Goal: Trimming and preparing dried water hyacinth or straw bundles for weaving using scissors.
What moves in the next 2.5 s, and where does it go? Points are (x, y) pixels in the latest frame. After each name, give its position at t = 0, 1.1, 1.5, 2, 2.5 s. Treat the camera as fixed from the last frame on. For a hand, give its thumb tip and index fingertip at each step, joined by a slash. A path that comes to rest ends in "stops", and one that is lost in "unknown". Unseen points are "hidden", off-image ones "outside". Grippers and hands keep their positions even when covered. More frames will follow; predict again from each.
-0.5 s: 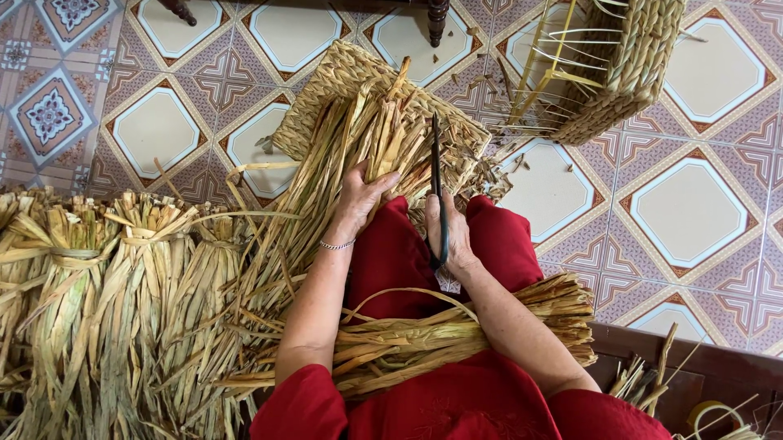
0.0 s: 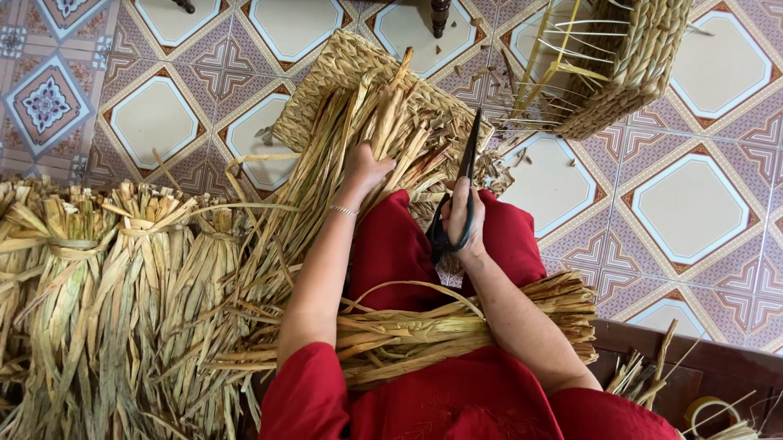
large black scissors: (460, 186) (436, 190) (434, 189) (465, 187) (451, 191)
handful of dried water hyacinth stalks: (371, 153) (377, 177) (377, 176) (378, 156) (372, 156)
left hand: (394, 156)/(384, 151) (403, 181)/(395, 170) (402, 182)/(401, 170) (388, 172)/(383, 168) (390, 163)/(384, 163)
right hand: (463, 180)/(445, 187) (434, 189)/(428, 197) (431, 190)/(424, 202) (475, 176)/(447, 187) (454, 179)/(438, 193)

